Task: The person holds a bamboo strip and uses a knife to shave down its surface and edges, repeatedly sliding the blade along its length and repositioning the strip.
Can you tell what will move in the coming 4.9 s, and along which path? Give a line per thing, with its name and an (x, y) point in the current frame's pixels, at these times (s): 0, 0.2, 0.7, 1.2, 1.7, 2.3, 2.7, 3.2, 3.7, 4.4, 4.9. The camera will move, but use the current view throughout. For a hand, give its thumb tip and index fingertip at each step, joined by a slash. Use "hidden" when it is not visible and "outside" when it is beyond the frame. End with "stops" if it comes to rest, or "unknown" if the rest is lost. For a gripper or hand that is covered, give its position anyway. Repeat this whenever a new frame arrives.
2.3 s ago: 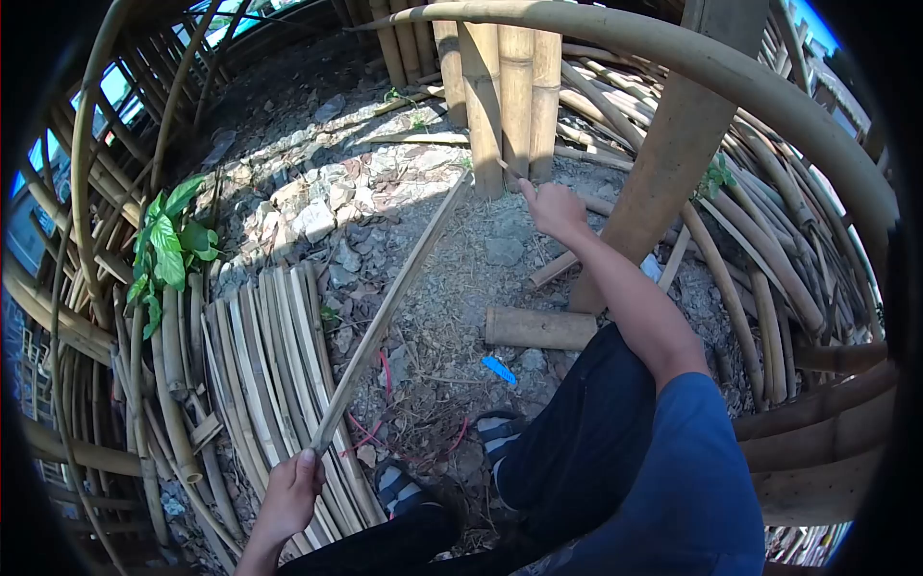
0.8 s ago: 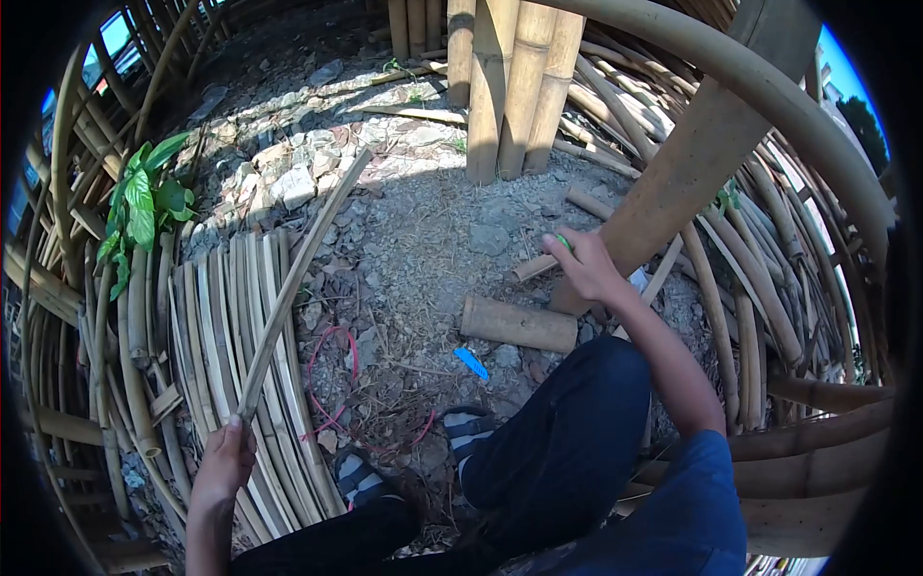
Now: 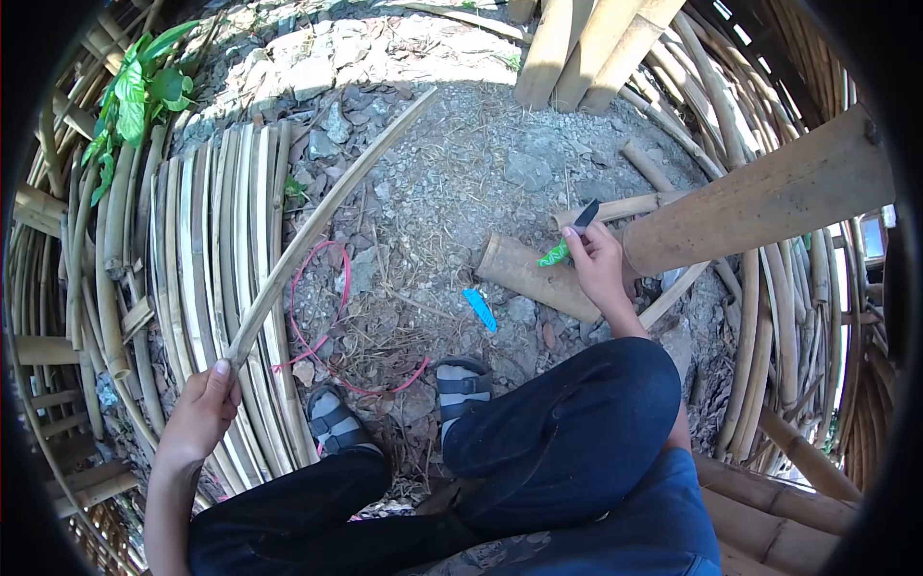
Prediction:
long flat bamboo strip: (320, 219) (317, 223) (314, 227) (313, 224) (319, 234) (322, 233) (325, 232) (333, 232) (340, 241) stops
green-handled knife: (571, 236) (568, 241) (577, 249) (559, 272) (556, 268) (600, 254) (590, 253) (600, 266) (575, 257) (544, 267) (580, 244)
right hand: (566, 233)/(571, 236) (572, 228)/(571, 233) (594, 232)/(594, 238) (575, 256)/(579, 276) (579, 253)/(584, 265) (609, 238)/(606, 257) (609, 245)/(605, 249) (602, 261)/(606, 274) (581, 244)/(583, 252) (572, 246)/(578, 260) (588, 238)/(589, 260)

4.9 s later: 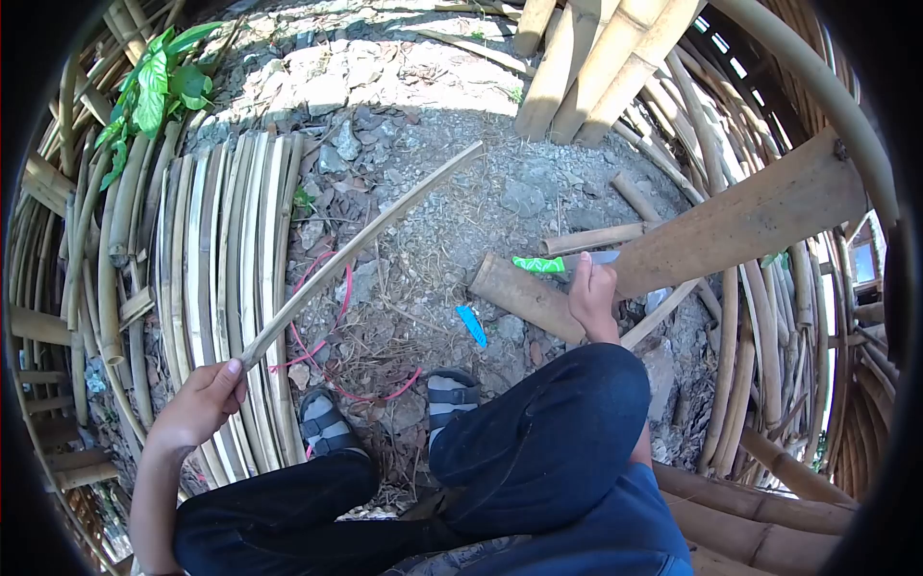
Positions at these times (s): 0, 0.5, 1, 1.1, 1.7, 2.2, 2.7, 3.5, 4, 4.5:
long flat bamboo strip: (350, 249) (299, 225) (260, 186) (254, 165) (348, 176) (366, 180) (370, 166) (369, 187) (358, 181) (351, 197)
green-handled knife: (567, 264) (719, 194) (499, 249) (435, 317) (341, 245) (295, 338) (310, 316) (316, 301) (370, 244) (481, 157)
left hand: (236, 357)/(239, 402) (196, 354)/(219, 411) (174, 335)/(207, 395) (167, 317)/(200, 381) (217, 330)/(238, 388) (216, 354)/(235, 408) (209, 352)/(230, 409) (215, 358)/(235, 418) (201, 364)/(225, 424) (192, 379)/(215, 443)
right hand: (575, 259)/(575, 279) (748, 172)/(701, 132) (476, 205)/(436, 210) (418, 250)/(390, 268) (354, 272)/(362, 308) (285, 353)/(339, 341) (293, 331)/(362, 320) (324, 311)/(372, 315) (356, 261)/(409, 264) (480, 172)/(502, 208)

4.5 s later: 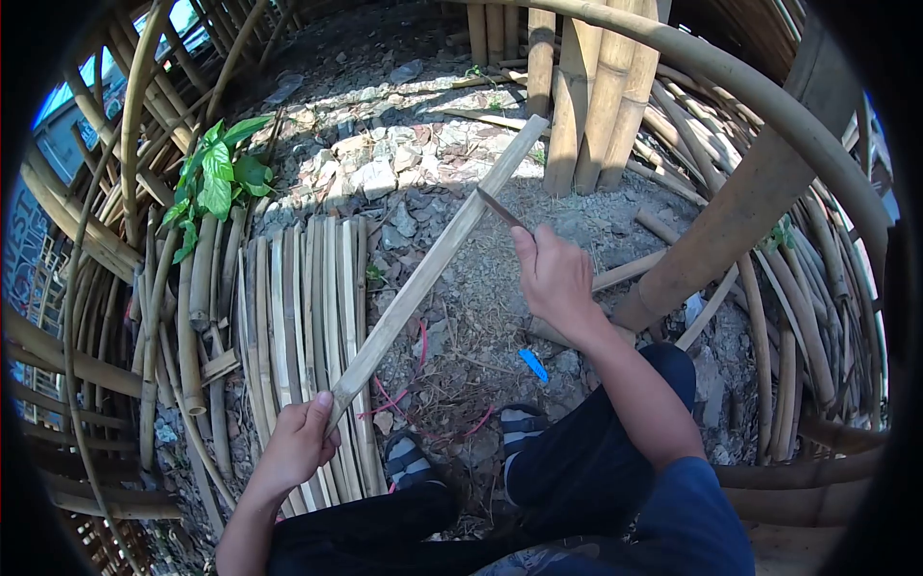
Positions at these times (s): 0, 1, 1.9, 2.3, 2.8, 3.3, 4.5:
long flat bamboo strip: (436, 259) (450, 255) (452, 257) (459, 261) (409, 243) (420, 239) (435, 253)
green-handled knife: (515, 223) (558, 179) (526, 204) (548, 186) (649, 156) (598, 159) (404, 340)
left hand: (321, 388)/(332, 441) (344, 413)/(324, 444) (349, 406)/(327, 441) (355, 408)/(333, 441) (324, 408)/(310, 442) (327, 394)/(320, 429) (344, 386)/(338, 422)
right hand: (516, 233)/(535, 255) (568, 186)/(582, 213) (523, 213)/(549, 226) (548, 194)/(573, 207) (649, 143)/(646, 170) (592, 167)/(577, 201) (403, 351)/(441, 355)

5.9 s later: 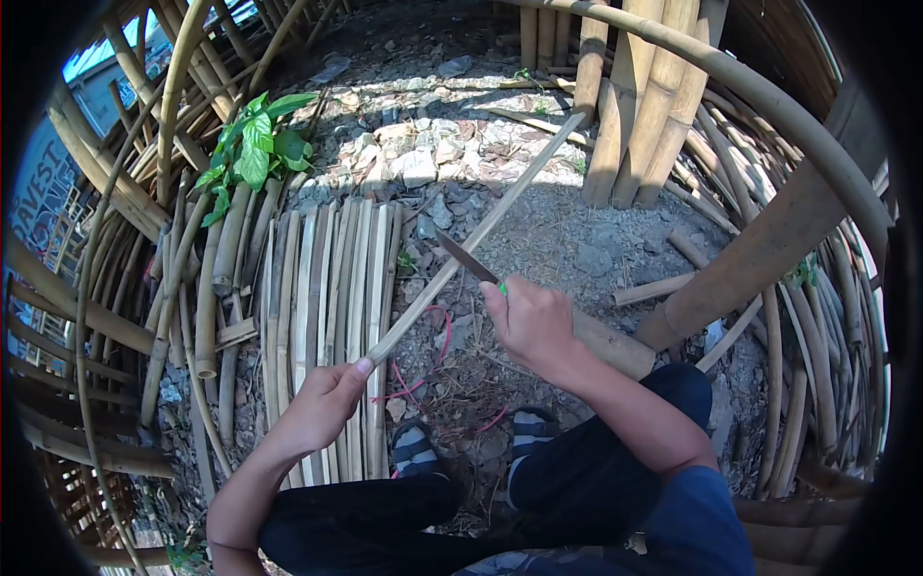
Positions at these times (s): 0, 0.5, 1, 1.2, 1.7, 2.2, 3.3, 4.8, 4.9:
long flat bamboo strip: (476, 238) (486, 243) (492, 248) (486, 256) (494, 266) (500, 252) stops
green-handled knife: (487, 276) (495, 279) (560, 204) (556, 217) (600, 188) (634, 202) (446, 350) (543, 228) (557, 214)
left hand: (366, 359)/(359, 407) (370, 366)/(358, 415) (365, 379)/(353, 427) (368, 378)/(357, 425) (380, 375)/(367, 423) (371, 381)/(355, 429) (384, 360)/(370, 408) (376, 375)/(364, 420) (375, 371)/(362, 418)
right hand: (482, 290)/(513, 305) (503, 278)/(531, 297) (566, 216)/(582, 243) (558, 223)/(581, 245) (607, 192)/(623, 216) (641, 206)/(647, 235) (449, 358)/(481, 367) (548, 243)/(558, 274) (560, 224)/(572, 255)

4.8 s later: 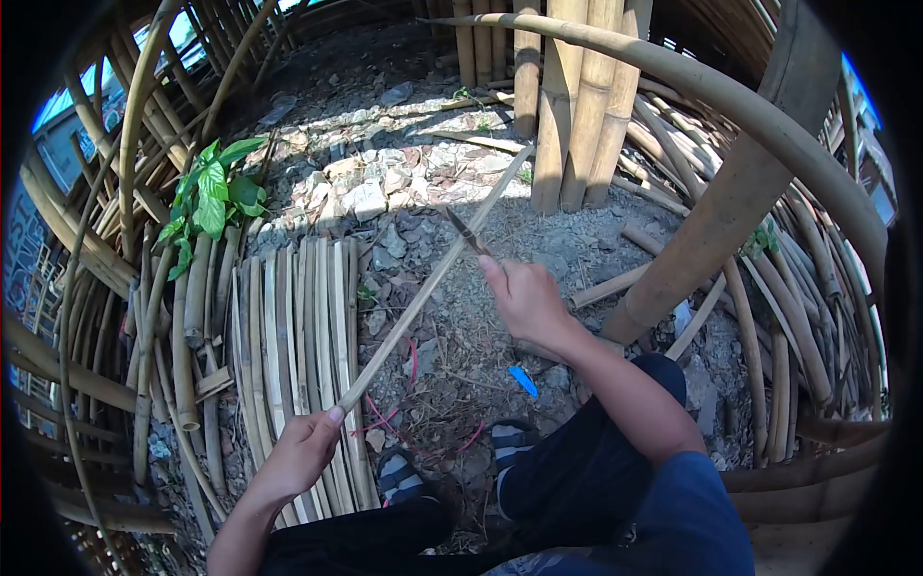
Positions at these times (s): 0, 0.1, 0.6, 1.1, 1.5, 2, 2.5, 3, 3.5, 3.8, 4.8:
green-handled knife: (477, 246) (491, 230) (487, 247) (532, 190) (578, 197) (411, 370) (444, 293) (429, 303) (440, 289) (446, 277) (472, 264)
right hand: (482, 260)/(501, 287) (494, 240)/(513, 267) (503, 244)/(521, 273) (530, 208)/(548, 239) (585, 199)/(591, 225) (410, 380)/(449, 384) (432, 318)/(465, 331) (431, 321)/(463, 344) (440, 309)/(473, 334) (451, 304)/(481, 328) (467, 268)/(496, 296)

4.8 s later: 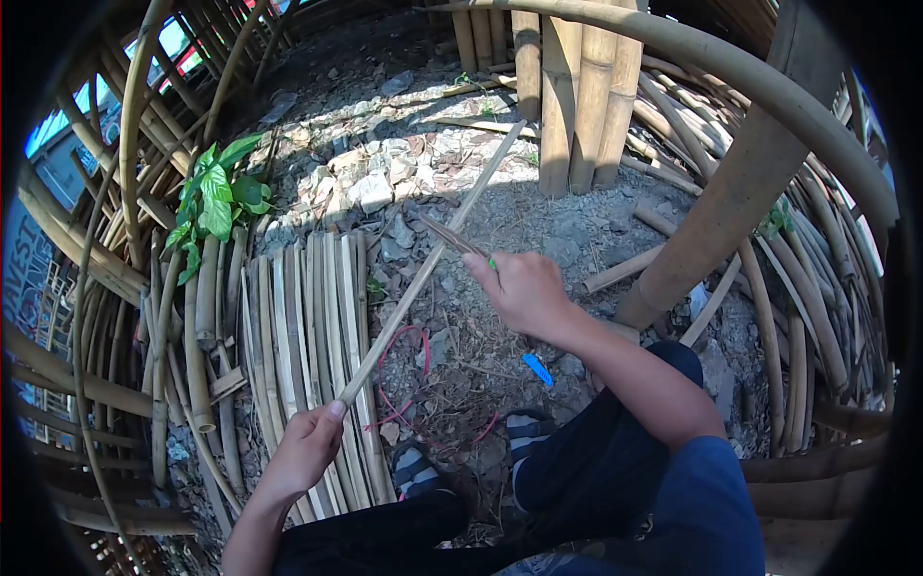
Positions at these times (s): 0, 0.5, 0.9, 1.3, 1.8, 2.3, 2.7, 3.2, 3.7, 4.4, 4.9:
long flat bamboo strip: (431, 261) (433, 271) (423, 255) (436, 266) (433, 275) (430, 275) (452, 275) (441, 277) stops
green-handled knife: (475, 253) (493, 218) (492, 202) (505, 194) (588, 172) (476, 266) (402, 389) (419, 360) (425, 349) (450, 306) (497, 237)
left hand: (338, 400)/(335, 442) (343, 401)/(339, 446) (331, 399)/(332, 446) (341, 402)/(338, 449) (345, 399)/(340, 445) (345, 403)/(342, 442) (366, 404)/(352, 437) (362, 403)/(346, 432) (360, 402)/(347, 432) (354, 410)/(344, 440) (350, 416)/(342, 448)
right hand: (469, 259)/(502, 286) (502, 222)/(524, 259) (503, 199)/(529, 232) (513, 198)/(540, 227) (597, 169)/(603, 203) (472, 275)/(502, 290) (404, 401)/(442, 403) (415, 374)/(455, 377) (422, 361)/(459, 369) (449, 318)/(481, 334) (499, 250)/(524, 278)

